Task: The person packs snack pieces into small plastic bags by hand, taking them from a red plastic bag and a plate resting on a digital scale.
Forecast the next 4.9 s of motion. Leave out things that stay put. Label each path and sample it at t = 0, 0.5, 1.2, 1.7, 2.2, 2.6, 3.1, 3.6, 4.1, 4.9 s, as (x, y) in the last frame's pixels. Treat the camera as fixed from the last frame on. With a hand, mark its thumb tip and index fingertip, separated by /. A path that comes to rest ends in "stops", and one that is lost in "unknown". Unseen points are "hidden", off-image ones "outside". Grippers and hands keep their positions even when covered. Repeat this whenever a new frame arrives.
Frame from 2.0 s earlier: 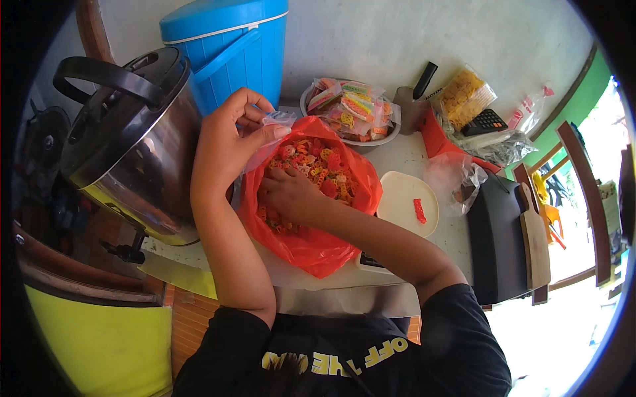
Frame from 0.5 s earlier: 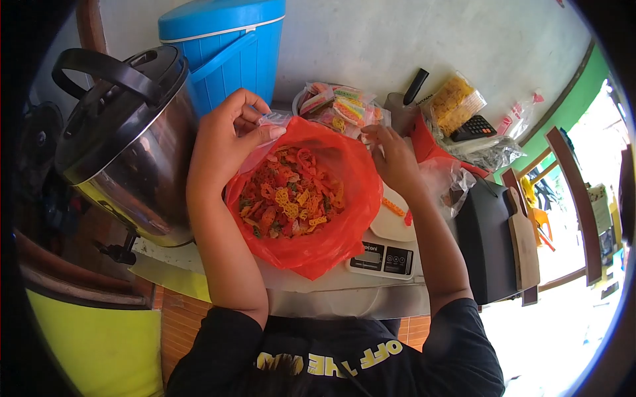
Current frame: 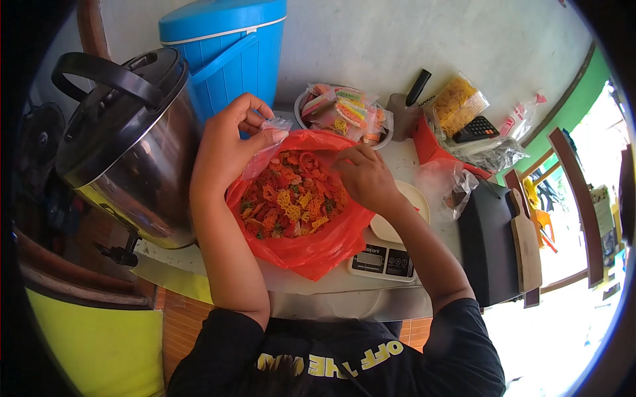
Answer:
small clear plastic bag: (266, 143) (277, 156) (275, 153) (268, 153) (269, 152) (276, 144) (299, 131) (389, 147) (373, 150) (388, 175)
yellow snack stick: hidden hidden hidden (270, 216) (270, 216) (343, 202) (406, 190) (415, 202) (423, 200) (423, 200)
left hand: (283, 135)/(266, 119) (293, 139)/(281, 128) (289, 135)/(278, 126) (281, 133)/(269, 124) (281, 132)/(270, 123) (289, 127)/(279, 117) (311, 121)/(292, 106) (400, 138)/(387, 125) (384, 140)/(372, 124) (403, 169)/(391, 146)
right hand: (346, 178)/(334, 165) (312, 178)/(304, 171) (355, 171)/(371, 161) (345, 167)/(343, 151) (350, 182)/(336, 169) (288, 217)/(266, 215) (416, 197)/(416, 187) (399, 180)/(396, 171) (419, 179)/(413, 171) (415, 223)/(412, 206)

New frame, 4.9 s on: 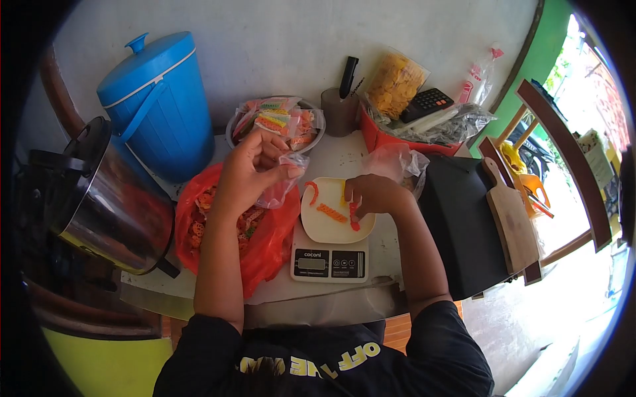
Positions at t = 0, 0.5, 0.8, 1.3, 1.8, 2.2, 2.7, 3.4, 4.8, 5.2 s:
small clear plastic bag: (283, 180) (296, 192) (295, 192) (307, 190) (282, 170) (285, 172) (305, 194) (303, 183) (292, 165) (294, 165)
red ridged snack stick: (354, 215) (331, 165) (333, 166) (313, 188) (284, 174) hidden hidden hidden hidden hidden
orange ridged snack stick: (332, 212) (332, 212) (332, 212) (332, 212) (321, 207) (321, 161) (325, 163) (305, 179) (291, 173) hidden
yellow snack stick: (343, 194) (343, 194) (343, 194) (343, 194) (343, 194) (343, 194) (343, 194) (343, 194) (325, 217) (317, 220)
left hand: (299, 170)/(282, 150) (313, 182)/(299, 158) (311, 184)/(298, 159) (321, 189)/(307, 169) (280, 153)/(273, 142) (296, 169)/(283, 139) (320, 183)/(309, 155) (310, 164)/(305, 158) (287, 155)/(282, 143) (291, 159)/(289, 149)
right hand: (358, 220)/(352, 201) (343, 173)/(345, 163) (347, 170)/(349, 158) (331, 182)/(330, 172) (327, 207)/(326, 194) (325, 191)/(318, 169) (333, 168)/(340, 148) (327, 179)/(323, 165) (331, 215)/(332, 201) (329, 219)/(328, 207)

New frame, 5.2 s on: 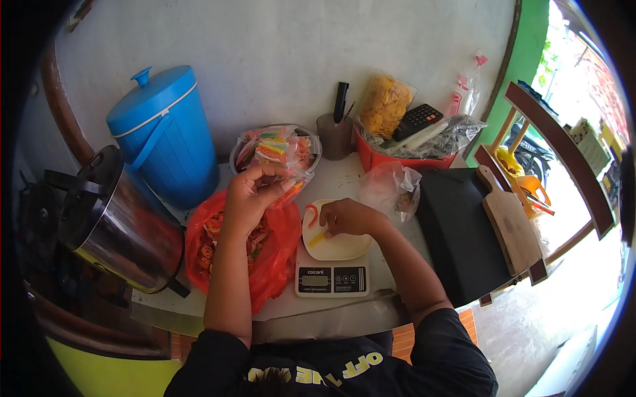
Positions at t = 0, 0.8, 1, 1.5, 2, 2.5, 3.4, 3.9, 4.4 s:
small clear plastic bag: (291, 189) (314, 208) (309, 207) (284, 192) (310, 211) (310, 216) (312, 208) (311, 204) (316, 203)
curved orange-red snack piece: (313, 213) (314, 216) (314, 217) (315, 219) (341, 183) (333, 192) (324, 188) (321, 184) (321, 196)
yellow snack stick: (318, 239) (325, 200) (311, 204) (278, 190) (304, 215) (307, 216) hidden hidden hidden
left hand: (288, 183)/(287, 175) (315, 201)/(315, 193) (308, 194)/(309, 187) (282, 178)/(281, 170) (310, 205)/(310, 190) (313, 202)/(313, 190) (312, 195)/(308, 186) (304, 186)/(306, 176) (311, 181)/(315, 176)
right hand: (329, 237)/(327, 227) (338, 195)/(341, 185) (333, 200)/(329, 193) (318, 215)/(308, 209) (358, 171)/(360, 164) (351, 192)/(346, 181) (339, 200)/(339, 188) (331, 193)/(335, 183) (331, 199)/(335, 186)

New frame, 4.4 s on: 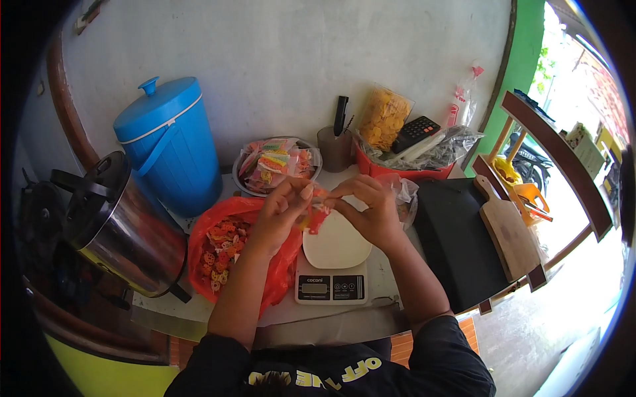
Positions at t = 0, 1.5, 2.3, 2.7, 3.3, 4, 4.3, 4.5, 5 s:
small clear plastic bag: (315, 211) (328, 212) (341, 210) (330, 208) (308, 214) (234, 132) (233, 156) stops
left hand: (310, 191)/(314, 186) (316, 198)/(317, 192) (320, 200)/(315, 197) (316, 199)/(312, 196) (317, 204)/(310, 202) (198, 175)/(196, 149) (195, 176)/(190, 149) stops
right hand: (330, 208)/(334, 196) (351, 207)/(336, 198) (339, 201)/(342, 190) (332, 203)/(337, 196) (326, 209)/(328, 203) (282, 128)/(275, 124) (272, 157)/(269, 154) (274, 152)/(269, 144) (280, 216)/(273, 205)

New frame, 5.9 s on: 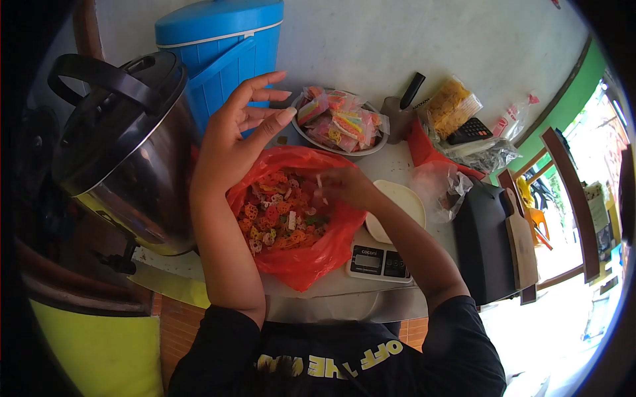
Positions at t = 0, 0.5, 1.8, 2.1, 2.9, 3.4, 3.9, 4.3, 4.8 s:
pale white snack stick: (321, 189) (382, 222) stops
curved red snack piece: hidden hidden hidden hidden hidden hidden (388, 200) (393, 211) (393, 211)
left hand: (290, 112)/(282, 77) (291, 110)/(281, 76) (289, 111)/(279, 79) (288, 113)/(280, 81) (288, 115)/(279, 83) (292, 117)/(282, 84) (293, 121)/(284, 89) (293, 122)/(283, 90) (287, 121)/(276, 88)
right hand: (320, 195)/(315, 191) (385, 189)/(373, 175) (343, 187)/(328, 175) (336, 247)/(322, 229) (325, 247)/(332, 241) (333, 217)/(327, 209) (395, 202)/(392, 193) (317, 275)/(307, 256) (314, 277)/(310, 259)

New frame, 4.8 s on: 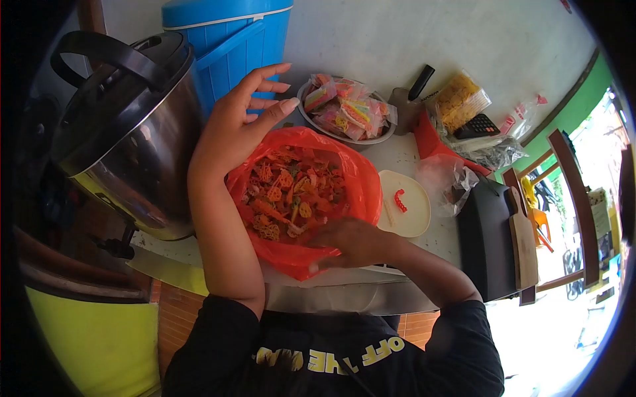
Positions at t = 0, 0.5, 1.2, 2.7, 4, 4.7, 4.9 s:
red plastic bag of snacks: (302, 201) (301, 206) (303, 203) (303, 203) (314, 191) (309, 200) (310, 198)
orange lattice snack stick: (268, 210) (268, 210) (288, 199) (350, 181) hidden hidden hidden
left hand: (296, 103)/(285, 69) (296, 111)/(294, 83) (290, 103)/(286, 79) (289, 106)/(286, 95) (302, 109)/(291, 83) (285, 141)/(280, 126) (286, 132)/(294, 123)
right hand: (316, 266)/(313, 248) (334, 248)/(333, 234) (311, 211)/(301, 207) (362, 186)/(356, 166) (332, 108)/(322, 93) (321, 129)/(315, 119) (327, 124)/(325, 114)

